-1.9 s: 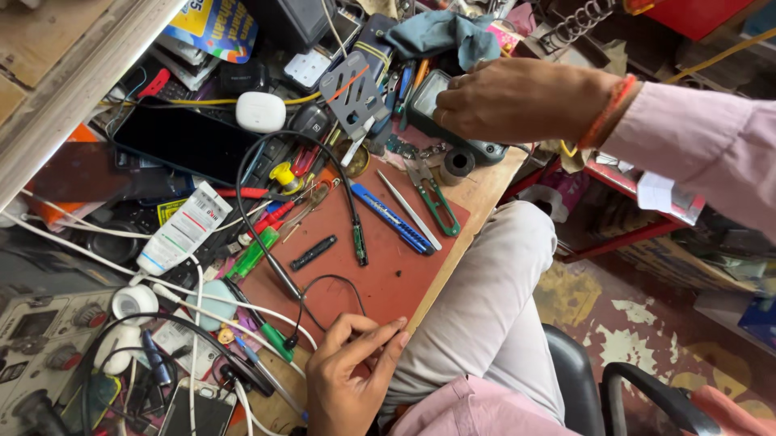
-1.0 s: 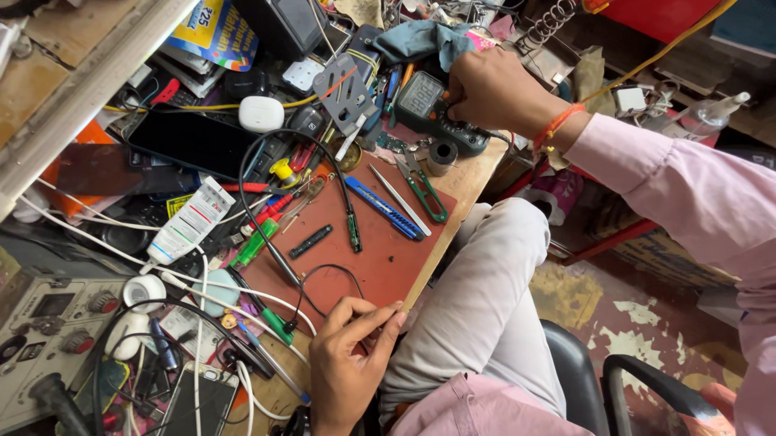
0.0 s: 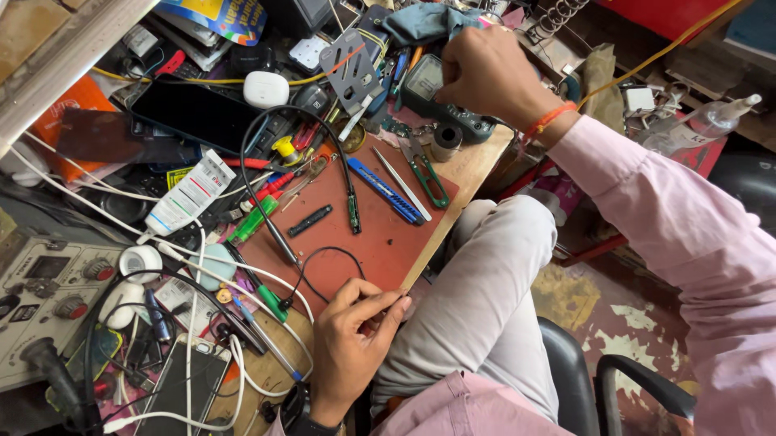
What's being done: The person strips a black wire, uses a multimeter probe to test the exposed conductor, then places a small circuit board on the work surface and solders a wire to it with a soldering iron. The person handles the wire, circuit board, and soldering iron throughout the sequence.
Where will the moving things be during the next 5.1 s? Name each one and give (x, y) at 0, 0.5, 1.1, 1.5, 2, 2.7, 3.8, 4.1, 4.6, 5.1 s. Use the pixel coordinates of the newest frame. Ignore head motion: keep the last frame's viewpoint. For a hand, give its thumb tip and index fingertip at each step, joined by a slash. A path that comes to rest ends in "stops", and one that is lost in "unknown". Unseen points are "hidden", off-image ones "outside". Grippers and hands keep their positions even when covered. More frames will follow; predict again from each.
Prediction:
thin black earphone wire: (329, 248) (329, 247) (326, 247) (328, 248) (330, 242) (322, 250) (349, 297) stops
red multimeter probe: hidden hidden hidden hidden (657, 323) (585, 313) (478, 331) (474, 310) (405, 304) (427, 307)
black multimeter probe: hidden hidden hidden hidden hidden (546, 245) (465, 317) (531, 301) (540, 273) (483, 288)
left hand: (405, 301)/(400, 292) (407, 305)/(403, 286) (395, 301)/(388, 278) (382, 306)/(371, 282) (372, 291)/(364, 275) (394, 302)/(390, 291) (451, 372)/(433, 368) (443, 357)/(444, 350) (403, 324)/(404, 326) (434, 342)/(434, 338)
right hand: (436, 96)/(450, 80) (499, 167)/(517, 140) (518, 194)/(519, 188) (619, 296)/(624, 293) (655, 290)/(636, 278) (548, 271)/(561, 270) (490, 337)/(468, 318) (520, 318)/(506, 317) (531, 282)/(523, 283) (449, 309)/(432, 303)

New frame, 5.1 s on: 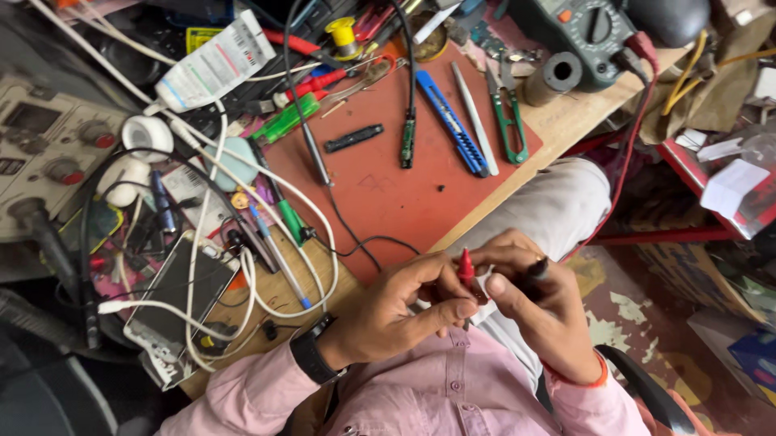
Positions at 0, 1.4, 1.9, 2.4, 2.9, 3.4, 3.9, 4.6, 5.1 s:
thin black earphone wire: (383, 237) (379, 205) (380, 202) (376, 197) (375, 194) (374, 191) (374, 192) (377, 195) (379, 196)
red multimeter probe: (467, 271) (474, 282) (470, 279) (463, 273) (456, 269) (451, 268) (450, 271) (447, 287) (449, 290)
black multimeter probe: (538, 269) (550, 312) (545, 312) (532, 308) (523, 307) (515, 308) (511, 309) (462, 258) (484, 246)
left hand: (467, 312)/(465, 306) (443, 284)/(453, 262) (443, 282)/(452, 261) (440, 272)/(444, 258) (440, 277)/(438, 256) (439, 272)/(435, 253) (433, 265)/(435, 254) (437, 268)/(439, 252) (436, 273)/(436, 260)
right hand: (491, 281)/(472, 268) (479, 293)/(480, 276) (477, 290)/(487, 277) (467, 283)/(478, 269) (461, 283)/(464, 268) (452, 283)/(458, 265) (451, 282)/(467, 266) (473, 262)/(459, 235) (481, 269)/(444, 233)

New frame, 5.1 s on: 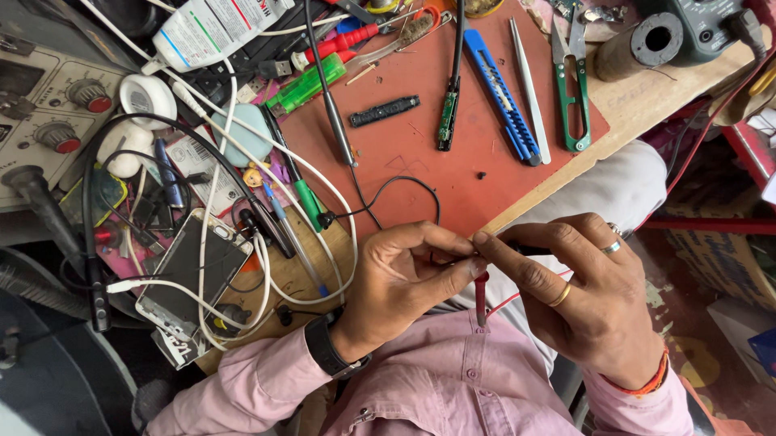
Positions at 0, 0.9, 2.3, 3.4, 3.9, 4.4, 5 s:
thin black earphone wire: (406, 178) (408, 177) (413, 164) stops
black multimeter probe: (529, 248) (546, 255) hidden hidden hidden hidden hidden
silver metal tweezers: (530, 91) (530, 91) (530, 91) (525, 227) (507, 233) (509, 233) (513, 245)
left hand: (466, 270)/(468, 255) (471, 272)/(476, 254) (442, 240)/(438, 198) (448, 216)/(453, 191) (452, 226)/(455, 210) (449, 226)/(454, 210) (443, 223)/(453, 209)
right hand: (519, 271)/(484, 233) (523, 280)/(494, 231) (463, 227)/(470, 209) (515, 230)/(523, 203) (509, 245)/(512, 214) (523, 238)/(509, 220) (505, 248)/(517, 221)

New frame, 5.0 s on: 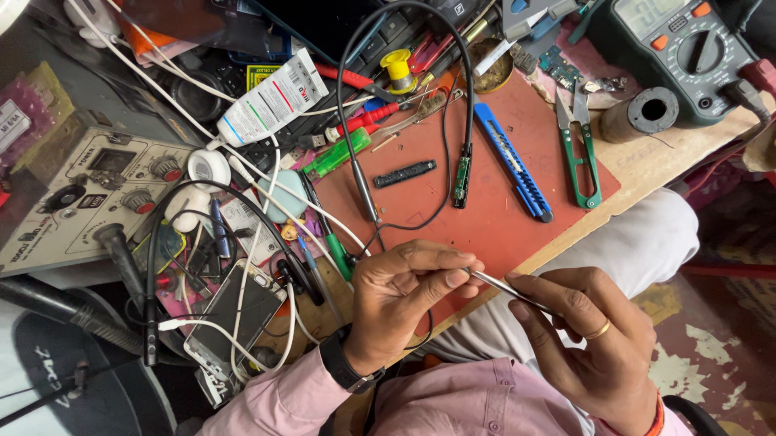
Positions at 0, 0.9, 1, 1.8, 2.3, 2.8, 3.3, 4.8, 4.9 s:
silver metal tweezers: (521, 297) (517, 307) (512, 308) (517, 312) (509, 309) (539, 328) (515, 331) (525, 341) (523, 343)
left hand: (455, 274)/(463, 262) (454, 281)/(453, 268) (451, 282)/(450, 272) (453, 288)/(453, 266) (460, 281)/(468, 271) (471, 315)/(481, 302) stops
right hand: (516, 299)/(523, 274) (508, 318)/(516, 294) (503, 318)/(506, 297) (501, 315)/(516, 291) (519, 308)/(518, 301) (524, 330)/(534, 307) (522, 327)/(510, 312) (527, 328)/(545, 335) (529, 328)/(545, 340)

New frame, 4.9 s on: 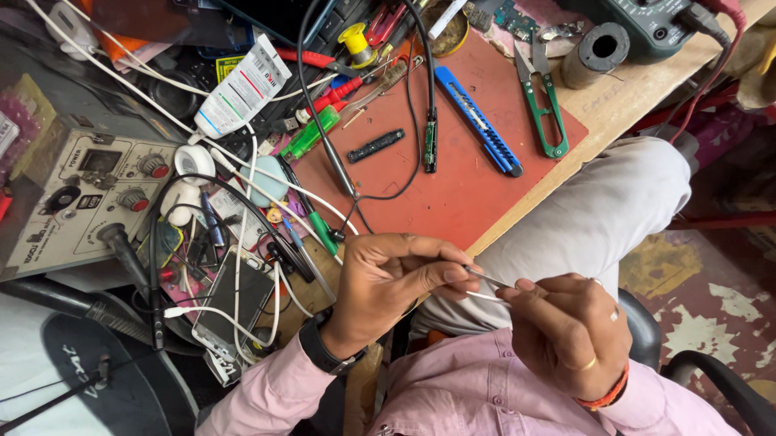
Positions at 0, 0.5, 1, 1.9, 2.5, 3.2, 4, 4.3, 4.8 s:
silver metal tweezers: (512, 296) (500, 290) (518, 299) (514, 290) (501, 288) (499, 288) (502, 285) (533, 263) (535, 251)
left hand: (453, 269)/(465, 255) (453, 266)/(468, 256) (450, 274)/(463, 261) (454, 275)/(462, 263) (442, 261)/(453, 250) (433, 256)/(446, 249) (417, 247)/(433, 248) (425, 253)/(436, 249) (436, 258)/(438, 247)
right hand: (519, 282)/(530, 289) (503, 286)/(491, 288) (501, 298)/(526, 287) (508, 297)/(505, 276) (496, 272)/(514, 273) (489, 290)/(508, 276) (504, 290)/(509, 276) (525, 276)/(526, 249) (480, 271)/(486, 252)

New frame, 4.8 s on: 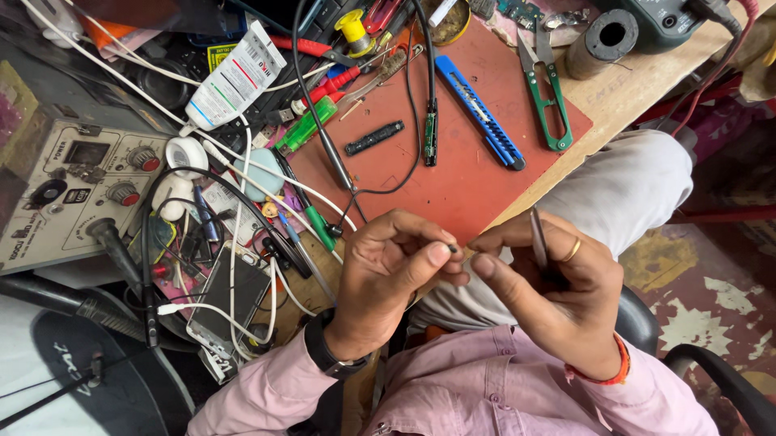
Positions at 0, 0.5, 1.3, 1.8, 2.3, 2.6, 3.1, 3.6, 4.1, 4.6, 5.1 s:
silver metal tweezers: (540, 245) (531, 260) (533, 238) (510, 267) (508, 273) (509, 280) (517, 270) (510, 255) (508, 261) (515, 260) (515, 252)
left hand: (438, 252)/(441, 241) (453, 264)/(453, 245) (451, 256)/(456, 239) (451, 253)/(451, 236) (451, 254)/(451, 237) (450, 255)/(450, 237) (443, 248)/(441, 231) (440, 231)/(443, 225) (436, 233)/(442, 226) (450, 239)/(452, 234) (446, 231)/(446, 215)
right hand: (483, 265)/(489, 245) (483, 258)/(486, 245) (514, 247)/(499, 219) (503, 272)/(498, 238) (497, 281)/(498, 254) (502, 285)/(501, 266) (515, 278)/(510, 246) (521, 263)/(508, 242) (521, 274)/(506, 247) (545, 280)/(503, 250) (516, 265)/(514, 233)

